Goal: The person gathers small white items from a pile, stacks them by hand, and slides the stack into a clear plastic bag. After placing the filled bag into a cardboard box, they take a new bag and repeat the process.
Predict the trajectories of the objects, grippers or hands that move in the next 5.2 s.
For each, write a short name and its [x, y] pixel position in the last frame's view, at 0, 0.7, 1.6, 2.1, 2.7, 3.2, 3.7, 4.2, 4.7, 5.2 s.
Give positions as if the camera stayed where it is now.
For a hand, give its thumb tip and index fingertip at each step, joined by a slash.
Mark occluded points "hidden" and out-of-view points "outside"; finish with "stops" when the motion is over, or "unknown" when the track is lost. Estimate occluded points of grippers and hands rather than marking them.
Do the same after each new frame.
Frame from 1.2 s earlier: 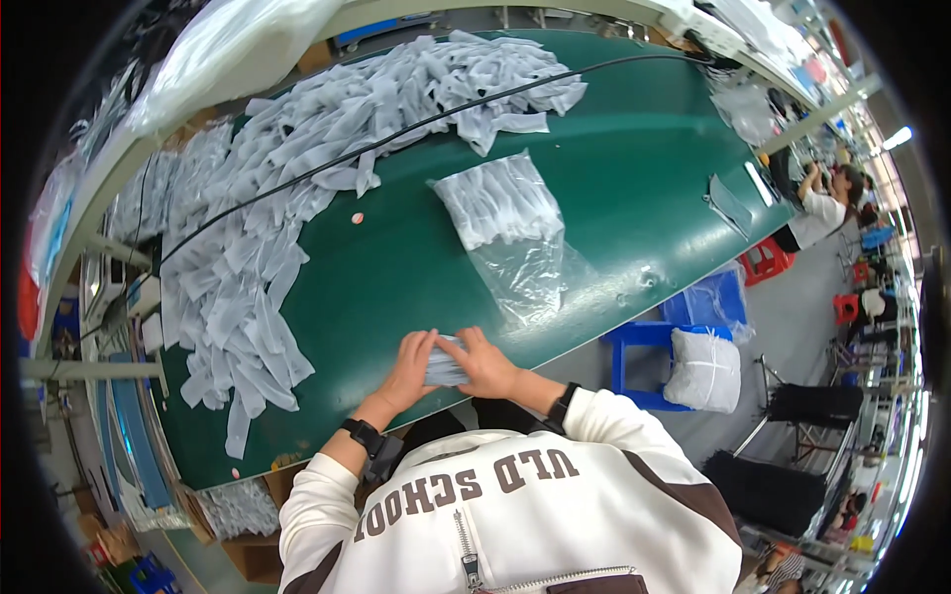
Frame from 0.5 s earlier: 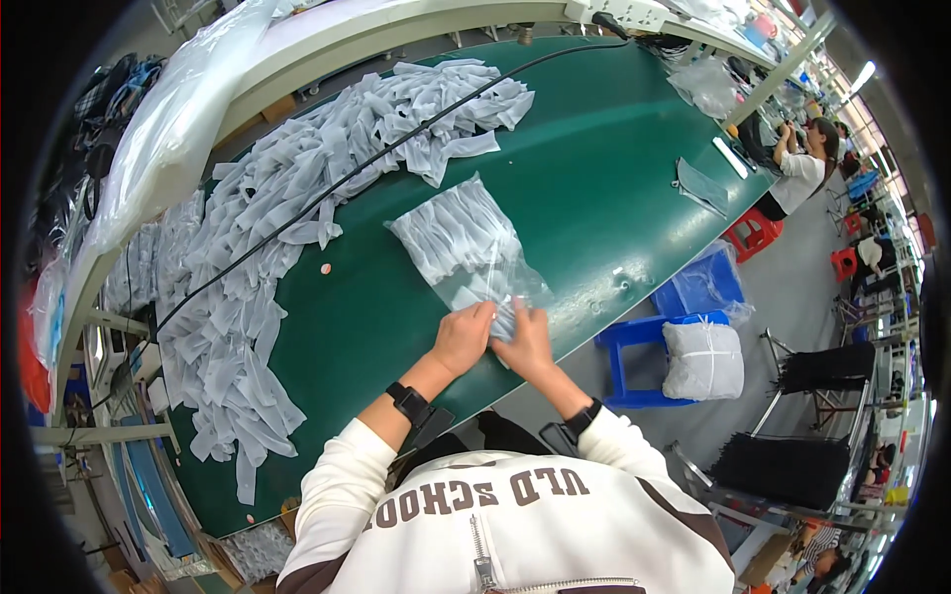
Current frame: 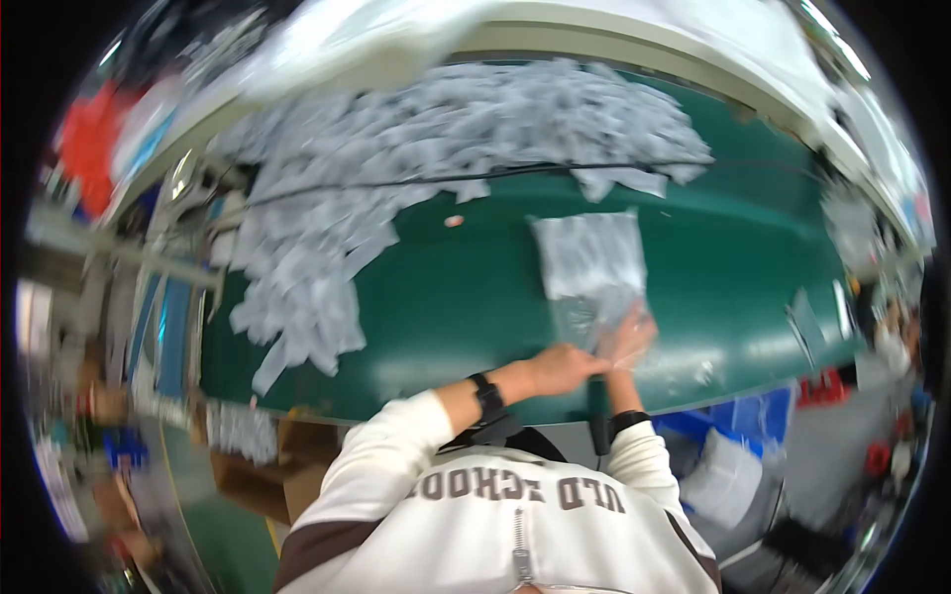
translucent white strip: hidden hidden [419, 329] [403, 380] [433, 409] [433, 398] [454, 396] [465, 397] [470, 400] hidden
translucent white strip: hidden hidden [441, 325] [446, 319] [419, 366] [438, 384] [456, 386] [470, 386] [473, 391] hidden
translucent white strip: hidden hidden hidden [398, 334] [398, 334] [407, 325] [404, 367] [433, 384] hidden hidden
translucent white strip: hidden hidden [504, 279] [504, 279] [504, 279] [504, 279] [504, 279] [502, 300] [451, 368] [464, 376]
left hand: [587, 371]/[597, 369] [382, 318]/[358, 299] [416, 348]/[406, 344] [403, 366]/[411, 369] [433, 417]/[430, 405] [428, 403]/[427, 393] [450, 396]/[453, 380] [460, 403]/[463, 378] [459, 407]/[464, 377] [461, 409]/[464, 366]
right hand: [602, 326]/[640, 298] [662, 336]/[668, 323] [411, 306]/[413, 297] [437, 290]/[445, 280] [411, 349]/[408, 335] [445, 358]/[451, 340] [466, 363]/[466, 346] [519, 323]/[521, 314] [474, 371]/[466, 361] [450, 299]/[441, 290]

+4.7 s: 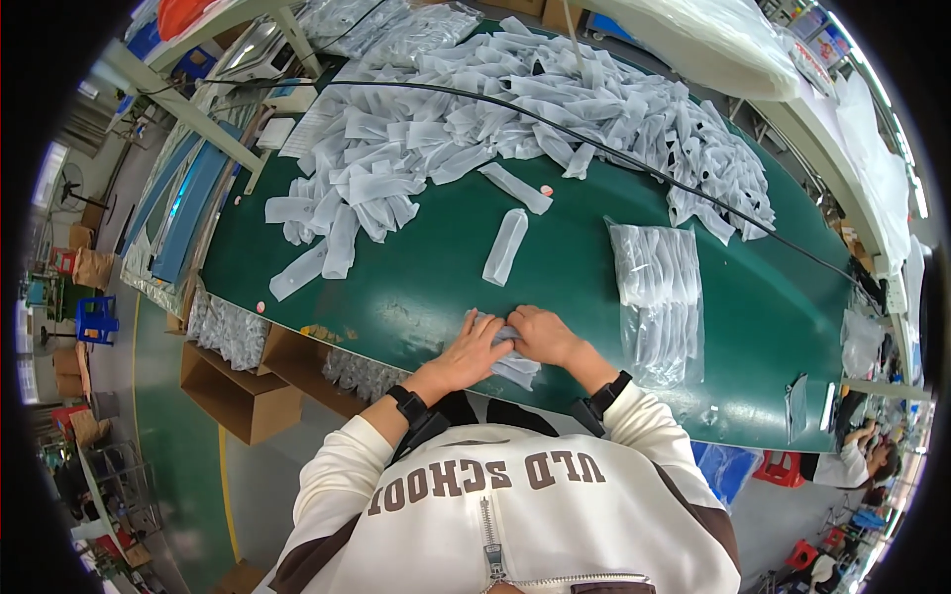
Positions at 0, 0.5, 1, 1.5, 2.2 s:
translucent white strip: [505, 247] [503, 253] [513, 315] [501, 311] [519, 313]
left hand: [490, 371]/[509, 344] [491, 374]/[514, 333] [501, 369]/[514, 329] [488, 307]/[477, 295] [497, 309]/[503, 295]
right hand: [519, 341]/[515, 328] [518, 262]/[512, 250] [516, 346]/[520, 308] [511, 371]/[521, 312] [507, 364]/[521, 311]

